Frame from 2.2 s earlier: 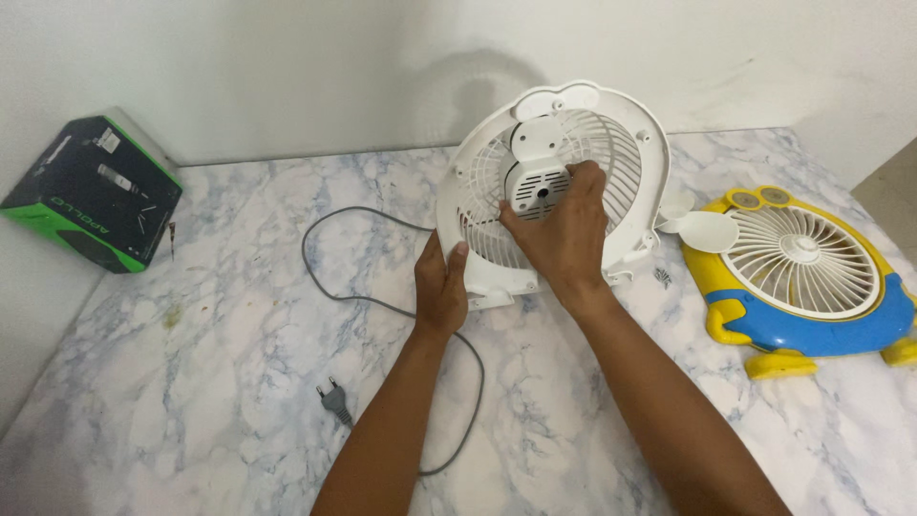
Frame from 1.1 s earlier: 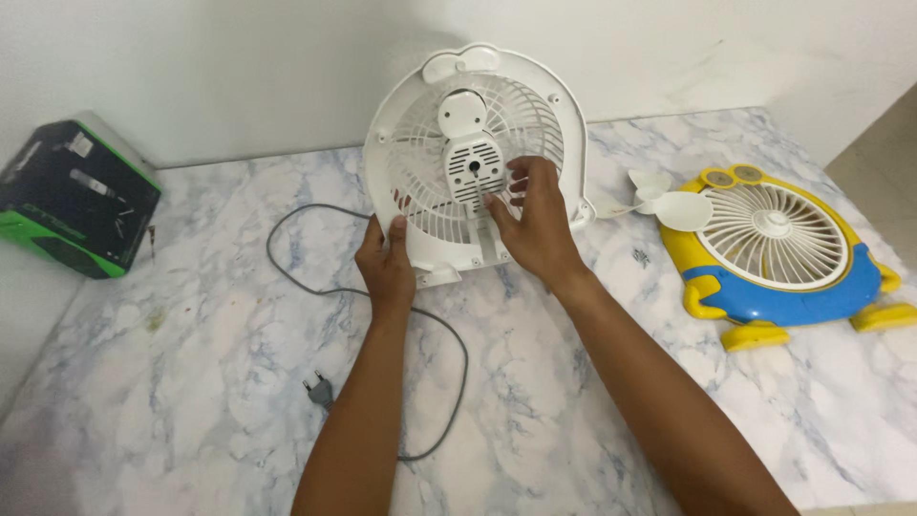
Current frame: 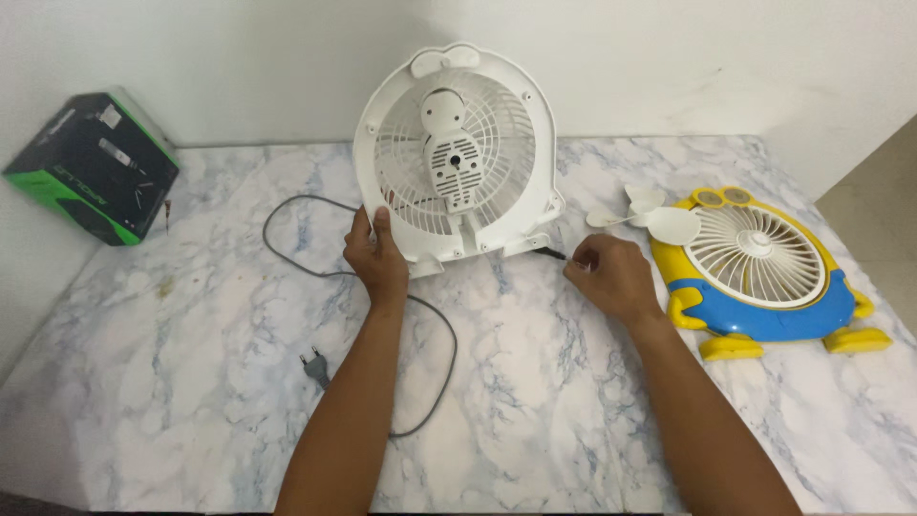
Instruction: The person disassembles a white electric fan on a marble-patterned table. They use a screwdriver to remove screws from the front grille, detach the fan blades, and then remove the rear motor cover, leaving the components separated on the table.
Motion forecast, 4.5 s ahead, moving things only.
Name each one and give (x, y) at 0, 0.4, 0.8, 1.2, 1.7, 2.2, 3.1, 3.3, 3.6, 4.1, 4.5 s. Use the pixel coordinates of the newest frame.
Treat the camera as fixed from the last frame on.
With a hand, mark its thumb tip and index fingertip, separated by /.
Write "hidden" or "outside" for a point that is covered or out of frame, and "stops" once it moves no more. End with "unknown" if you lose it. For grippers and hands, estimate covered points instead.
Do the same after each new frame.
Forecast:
white fan rear housing with motor and cord: (456, 158) (433, 162) (460, 164) (468, 181) (464, 181) (460, 183) (469, 166) (466, 168) (462, 166) (478, 169) (475, 172)
white slotted motor cover: (453, 153) (429, 154) (455, 159) (462, 171) (460, 175) (457, 171) (462, 157) (459, 159) (457, 156) (467, 159) (465, 161)
black-handled screwdriver: (555, 254) (584, 258) (582, 250) (565, 253) (569, 239) (509, 216) (502, 189) (499, 191) (495, 191) (502, 188) (502, 202)
left hand: (383, 208)/(383, 197) (369, 214)/(369, 201) (382, 213)/(386, 200) (385, 216)/(379, 209) (452, 242)/(430, 214) (454, 201)/(426, 166) (462, 190)/(436, 170) (459, 192)/(432, 176) (458, 190)/(426, 163) (465, 203)/(429, 163) (460, 199)/(429, 164)
right hand: (569, 268)/(578, 261) (604, 218)/(605, 221) (562, 244)/(577, 237) (546, 246)/(566, 214) (564, 243)/(561, 214) (500, 213)/(500, 203) (495, 187)/(498, 191) (494, 189)/(497, 192) (491, 190)/(493, 194) (492, 182)/(496, 188) (505, 189)/(487, 193)

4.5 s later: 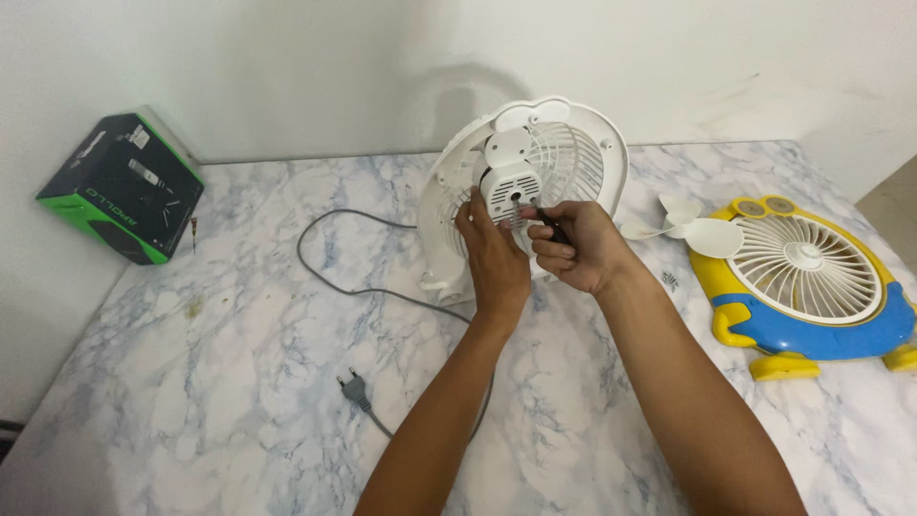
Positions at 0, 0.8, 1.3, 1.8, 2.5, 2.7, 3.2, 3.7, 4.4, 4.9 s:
black-handled screwdriver: (549, 224) (551, 212) (548, 230) (554, 221) (555, 209) (555, 205) (558, 209) (559, 201) (567, 203) (569, 208)
left hand: (504, 221)/(474, 185) (508, 226)/(479, 188) (510, 205)/(491, 146) (509, 209)/(482, 162) stops
right hand: (551, 211)/(532, 215) (540, 207)/(540, 204) (550, 216)/(545, 232) (554, 211)/(556, 236) (567, 202)/(549, 227) (563, 205)/(550, 224) (557, 217)/(559, 216) (571, 192)/(557, 216) (554, 203)/(565, 196) (560, 198)/(555, 216)

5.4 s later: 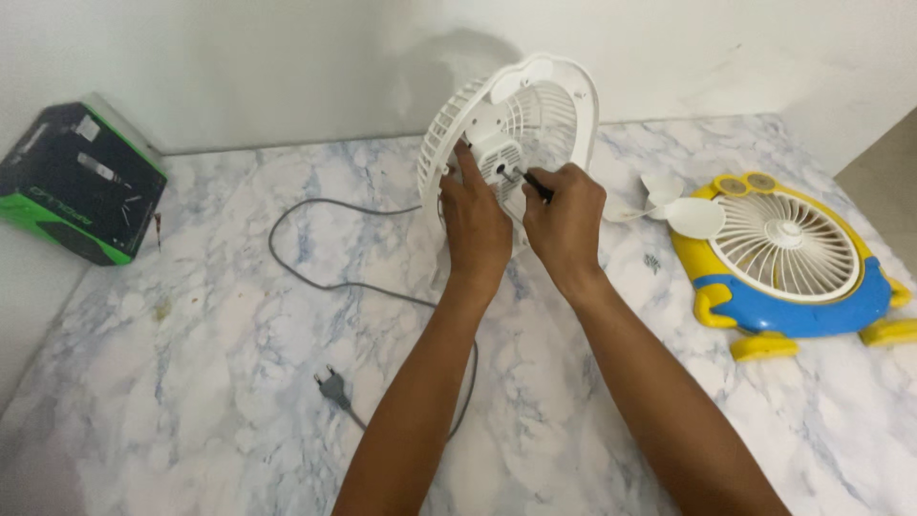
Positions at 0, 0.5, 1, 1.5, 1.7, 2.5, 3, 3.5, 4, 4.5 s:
left hand: (487, 203)/(455, 147) (491, 193)/(453, 141) stops
right hand: (528, 187)/(530, 175) (536, 173)/(538, 195) (527, 177)/(534, 181) (533, 178)/(534, 178) (527, 178)/(532, 166) (538, 177)/(543, 175) (536, 170)/(535, 186) (527, 190)/(540, 177) (532, 181)/(540, 189) (530, 180)/(538, 180)

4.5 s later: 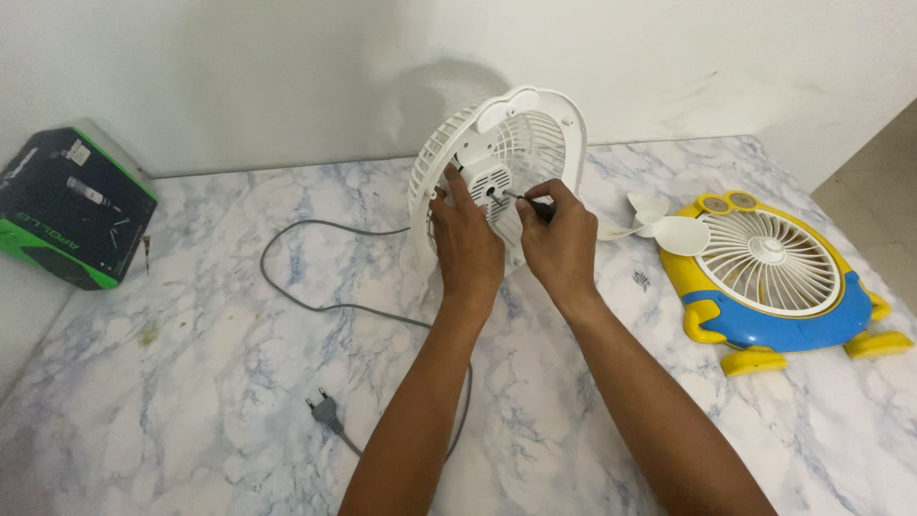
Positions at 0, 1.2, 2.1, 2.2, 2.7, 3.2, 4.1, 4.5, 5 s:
right hand: (523, 204)/(530, 204) (526, 199)/(532, 224) (527, 209)/(528, 194) (522, 216)/(536, 200) (524, 205)/(532, 213) (522, 202)/(529, 199) (523, 197)/(534, 215) (530, 203)/(532, 206) (527, 195)/(529, 221)

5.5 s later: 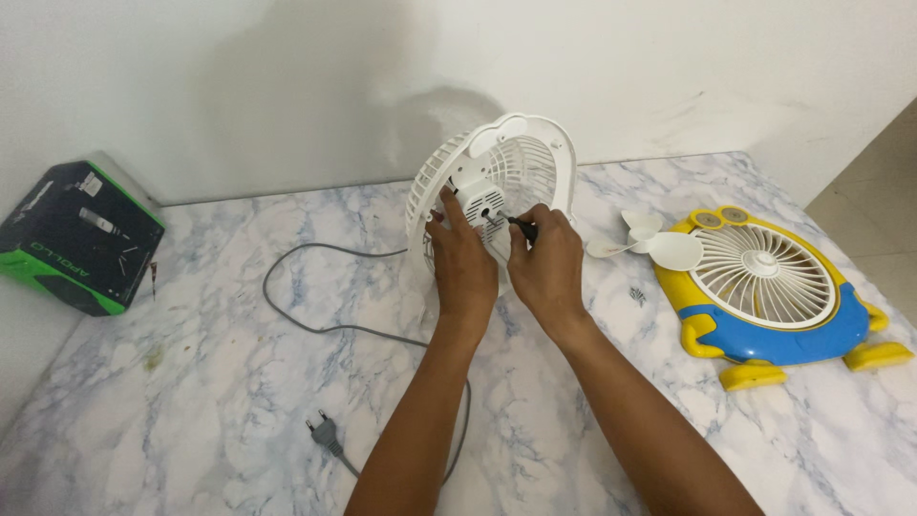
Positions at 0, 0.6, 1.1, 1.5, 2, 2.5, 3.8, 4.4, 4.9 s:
white fan rear housing with motor and cord: (489, 208) (490, 207) (490, 209) (491, 208) (488, 208) (483, 213) (478, 225) stops
white slotted motor cover: (481, 202) (482, 201) (482, 204) (484, 203) (479, 202) (477, 205) (478, 218) (531, 273) (545, 309)
black-handled screwdriver: (521, 226) (523, 231) (515, 232) (525, 232) (587, 315) (570, 322) stops
left hand: (475, 232)/(441, 191) (476, 227)/(442, 188) (476, 231)/(441, 189) (477, 232)/(442, 189) (470, 233)/(444, 180) (468, 230)/(443, 196) (474, 245)/(454, 239) (516, 308)/(505, 300) (531, 336)/(521, 327)
right hand: (512, 223)/(520, 223) (517, 228)/(519, 230) (512, 226)/(515, 244) (522, 236)/(523, 227) (576, 313)/(566, 303) (523, 278)/(532, 272) (502, 245)/(510, 215) (573, 301)/(564, 278) (583, 331)/(571, 312)

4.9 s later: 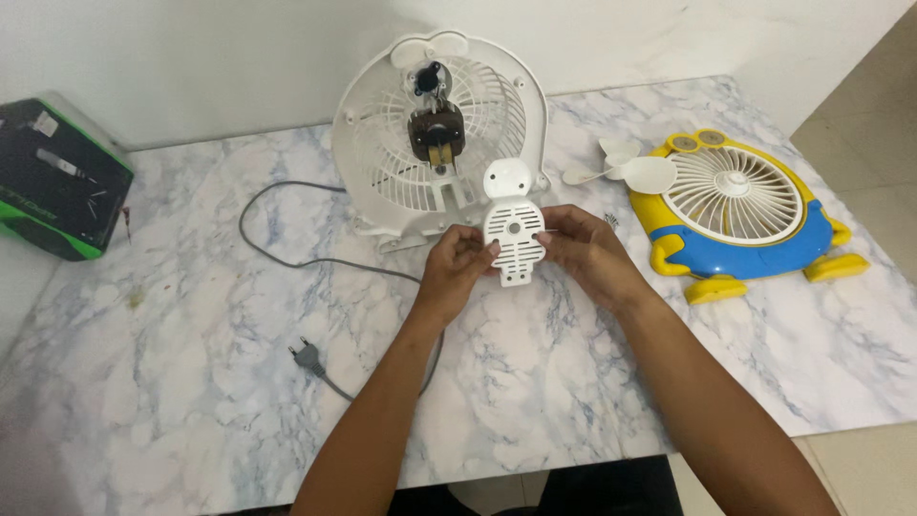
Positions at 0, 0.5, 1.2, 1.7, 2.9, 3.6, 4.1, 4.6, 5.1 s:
white slotted motor cover: (513, 225) (514, 225) (513, 220) (504, 230) (511, 285) (499, 268) (499, 268) (499, 268) (491, 269)
small metal screw: (539, 236) (539, 244) (535, 243) hidden (518, 243) hidden hidden (632, 230) (632, 230)
left hand: (494, 245)/(486, 238) (496, 254)/(489, 249) (523, 268)/(512, 239) (518, 260)/(513, 251) (513, 259)/(513, 233) (645, 284)/(636, 232) (629, 288)/(627, 257) (466, 246)/(460, 233) (487, 273)/(434, 238)
right hand: (541, 233)/(531, 218) (543, 246)/(538, 225) (544, 247)/(540, 223) (537, 251)/(531, 233) (524, 253)/(526, 244) (641, 228)/(652, 211) (635, 225)/(646, 217) (557, 248)/(559, 241) (508, 264)/(505, 248)

